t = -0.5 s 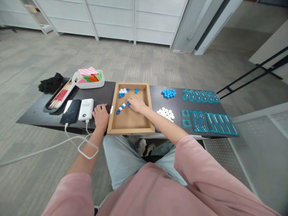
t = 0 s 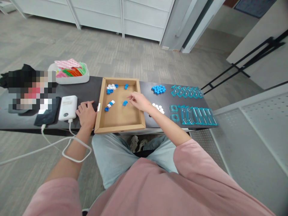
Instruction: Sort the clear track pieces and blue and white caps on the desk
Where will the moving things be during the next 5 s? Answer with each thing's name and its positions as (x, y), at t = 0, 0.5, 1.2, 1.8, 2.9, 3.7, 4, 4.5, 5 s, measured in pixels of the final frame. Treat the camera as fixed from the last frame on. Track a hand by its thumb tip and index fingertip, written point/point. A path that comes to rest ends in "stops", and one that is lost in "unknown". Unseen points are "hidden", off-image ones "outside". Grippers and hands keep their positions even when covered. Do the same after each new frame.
blue cap: (126, 102) (130, 101) (136, 100) (164, 94) hidden hidden hidden hidden hidden
blue cap: (124, 104) (124, 104) (124, 104) (124, 104) (121, 106) (165, 97) (163, 95) hidden hidden
right hand: (130, 101)/(127, 99) (133, 104)/(132, 103) (137, 102)/(133, 101) (163, 96)/(163, 96) (124, 108)/(120, 108) (161, 99)/(162, 96) (161, 99)/(159, 95) (160, 99)/(158, 97) (117, 104)/(113, 102)

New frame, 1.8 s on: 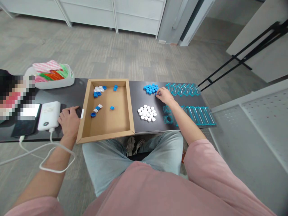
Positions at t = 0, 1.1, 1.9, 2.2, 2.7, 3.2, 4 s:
blue cap: (112, 108) (107, 111) (156, 98) (153, 95) hidden hidden hidden
white cap: (100, 106) (100, 106) (100, 106) (100, 106) (100, 106) (101, 105) (154, 103)
left hand: (77, 111)/(77, 107) (83, 112)/(79, 107) (79, 111)/(77, 107) (80, 112)/(76, 107) stops
right hand: (157, 96)/(157, 95) (113, 111)/(109, 112) (155, 99)/(155, 96) (155, 98)/(153, 95) (153, 99)/(151, 97) (105, 107)/(101, 105) (152, 103)/(155, 103)

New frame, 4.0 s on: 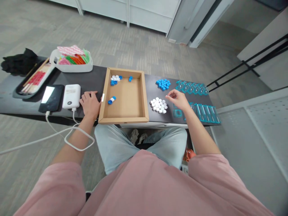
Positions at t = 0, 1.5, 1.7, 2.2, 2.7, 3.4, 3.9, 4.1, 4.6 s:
blue cap: (114, 98) (114, 98) (115, 99) (145, 97) (171, 92) hidden hidden hidden hidden
white cap: (112, 100) (112, 100) (112, 100) (112, 100) (112, 100) (112, 100) (112, 104) (117, 107) (169, 96)
right hand: (165, 97)/(167, 97) (122, 100)/(117, 98) (117, 101)/(113, 100) (145, 99)/(141, 97) (171, 94)/(169, 91) (162, 90)/(160, 85) (115, 105)/(112, 104) (120, 109)/(117, 108) (169, 99)/(167, 97)

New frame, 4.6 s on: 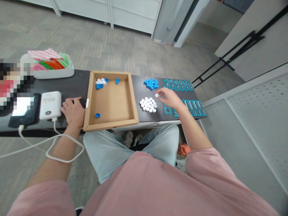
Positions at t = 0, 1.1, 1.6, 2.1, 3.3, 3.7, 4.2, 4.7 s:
blue cap: (98, 115) (98, 115) (108, 108) (155, 90) hidden hidden hidden hidden
blue cap: (117, 82) (117, 82) (117, 82) (117, 82) (117, 82) (113, 90) (148, 88) (158, 90)
right hand: (157, 98)/(155, 96) (114, 110)/(110, 109) (110, 111)/(106, 110) (153, 93)/(153, 92) (122, 83)/(120, 81) (114, 91)/(110, 91) (145, 91)/(144, 91) (157, 93)/(158, 92)

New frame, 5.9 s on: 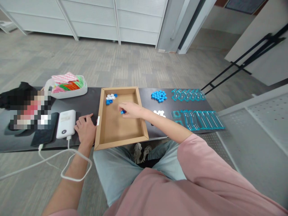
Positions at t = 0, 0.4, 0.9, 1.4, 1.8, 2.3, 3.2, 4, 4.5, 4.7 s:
blue cap: (122, 112) (164, 99) (165, 100) hidden hidden hidden hidden hidden hidden hidden
blue cap: (116, 95) (116, 95) (116, 95) (116, 95) (115, 96) (122, 111) (153, 98) hidden hidden hidden
blue cap: (111, 101) (111, 101) (111, 101) (111, 101) (111, 101) (111, 101) (111, 101) (111, 101) (124, 102) (129, 103)
blue cap: (108, 103) (108, 103) (108, 103) (108, 103) (108, 103) (108, 103) (108, 103) (108, 103) (109, 110) (109, 109)
right hand: (124, 114)/(120, 112) (163, 102)/(161, 101) (166, 103)/(165, 102) (158, 97)/(158, 97) (120, 101)/(115, 98) (123, 113)/(120, 112) (152, 101)/(152, 100) (116, 103)/(114, 100) (110, 109)/(109, 110) (126, 105)/(126, 106)

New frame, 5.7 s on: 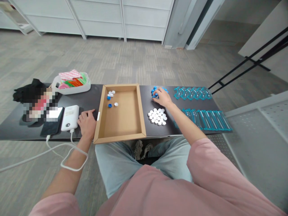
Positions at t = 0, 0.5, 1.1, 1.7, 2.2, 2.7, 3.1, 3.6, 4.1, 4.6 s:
blue cap: (110, 106) (110, 106) (110, 106) (110, 106) (110, 106) (108, 114) (156, 104) hidden hidden hidden
right hand: (153, 98)/(152, 94) (153, 90)/(153, 89) (153, 97)/(152, 91) (146, 97)/(145, 93) (115, 108)/(112, 105) (109, 116)/(108, 115) (154, 106)/(153, 105) (167, 94)/(166, 91) (151, 98)/(149, 96) (125, 109)/(123, 107)

